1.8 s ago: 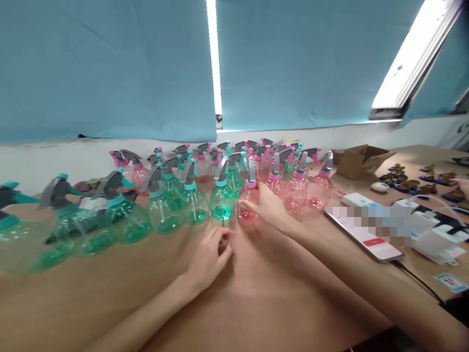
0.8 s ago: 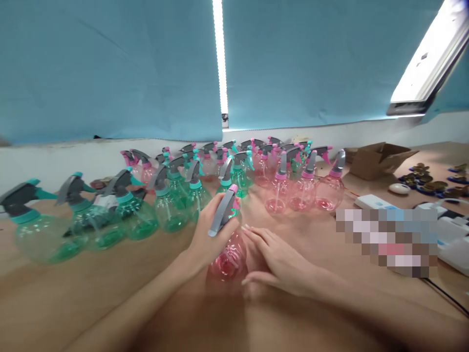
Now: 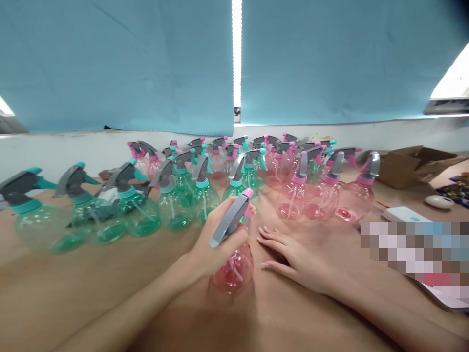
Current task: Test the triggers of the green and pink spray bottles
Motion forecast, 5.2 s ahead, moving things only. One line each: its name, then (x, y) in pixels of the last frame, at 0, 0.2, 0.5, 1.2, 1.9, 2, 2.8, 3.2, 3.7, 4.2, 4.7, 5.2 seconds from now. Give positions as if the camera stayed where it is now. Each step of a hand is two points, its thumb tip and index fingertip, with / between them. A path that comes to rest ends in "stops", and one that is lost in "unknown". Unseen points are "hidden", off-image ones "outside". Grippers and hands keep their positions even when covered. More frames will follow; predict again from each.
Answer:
left hand: (244, 230)/(249, 217) (241, 230)/(247, 222) (242, 230)/(244, 227) (246, 226)/(250, 210) (245, 234)/(250, 200) (245, 234)/(251, 201) (246, 233)/(251, 203) (243, 236)/(252, 206) (243, 238)/(248, 224) (244, 236)/(255, 201) (244, 234)/(254, 200) (246, 233)/(255, 197)

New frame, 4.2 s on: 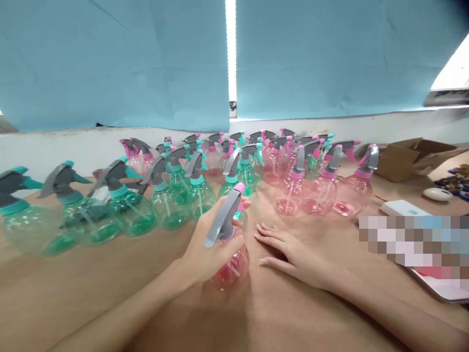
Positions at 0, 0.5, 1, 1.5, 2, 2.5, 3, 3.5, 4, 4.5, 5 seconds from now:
left hand: (238, 234)/(249, 198) (239, 231)/(249, 197) (240, 231)/(249, 194) (241, 229)/(248, 196) (240, 233)/(250, 202) (236, 238)/(243, 220) (239, 236)/(253, 200) (241, 233)/(251, 197) (240, 233)/(248, 201) (241, 233)/(247, 196) (236, 232)/(245, 209)

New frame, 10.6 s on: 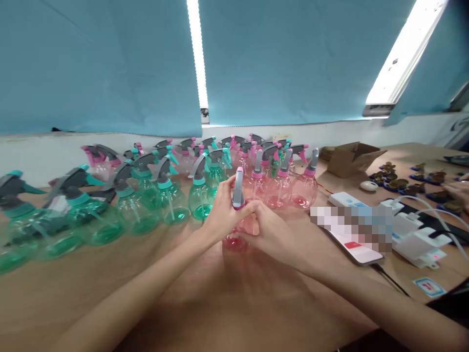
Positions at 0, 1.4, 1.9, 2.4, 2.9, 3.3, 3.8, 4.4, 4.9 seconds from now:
pink spray bottle: (239, 217) (228, 192) stops
pink spray bottle: (257, 182) (257, 182) (253, 185) (253, 186) (257, 190) (261, 191) (262, 194) (244, 236) (192, 264)
left hand: (254, 203)/(242, 179) (208, 242)/(213, 236) (233, 207)/(216, 190) (233, 205)/(214, 190) (232, 205)/(214, 190) (234, 207)/(214, 190) (230, 216)/(215, 194) (231, 253)/(223, 220) (204, 235)/(205, 211)
right hand: (236, 230)/(239, 210) (242, 196)/(244, 187) (249, 184)/(262, 174) (248, 185)/(254, 175) (252, 191)/(258, 178) (256, 191)/(261, 180) (257, 192)/(264, 183) (235, 242)/(248, 231) (172, 313)/(190, 249)

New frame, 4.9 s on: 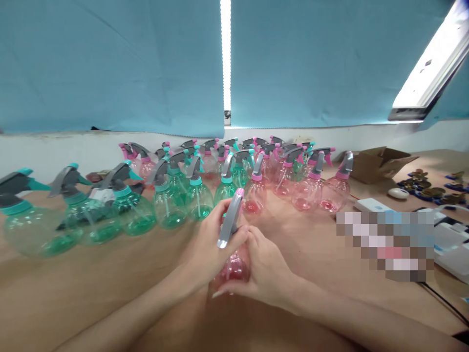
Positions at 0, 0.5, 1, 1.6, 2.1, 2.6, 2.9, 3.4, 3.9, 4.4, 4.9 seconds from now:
left hand: (243, 227)/(243, 204) (234, 233)/(239, 227) (233, 231)/(241, 222) (234, 230)/(242, 214) (235, 231)/(242, 214) (235, 232)/(242, 215) (234, 232)/(241, 216) (238, 227)/(239, 226) (234, 229)/(239, 224) (237, 228)/(244, 212) (237, 226)/(243, 198)
right hand: (216, 298)/(226, 240) (255, 238)/(246, 232) (251, 255)/(244, 242) (251, 262)/(242, 240) stops

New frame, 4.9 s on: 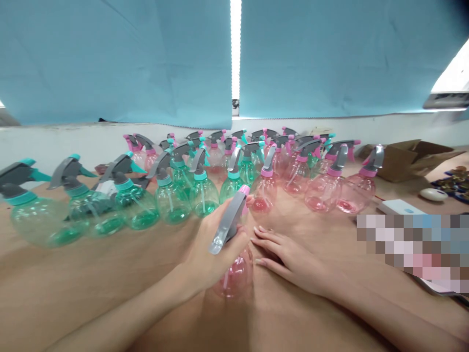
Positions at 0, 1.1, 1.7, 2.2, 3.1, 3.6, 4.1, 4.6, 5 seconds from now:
left hand: (244, 228)/(252, 196) (243, 227)/(251, 195) (244, 230)/(247, 225) (243, 229)/(245, 225) (241, 230)/(253, 206) (240, 229)/(253, 197) (241, 230)/(252, 209) (241, 230)/(251, 211) (247, 227)/(248, 227)

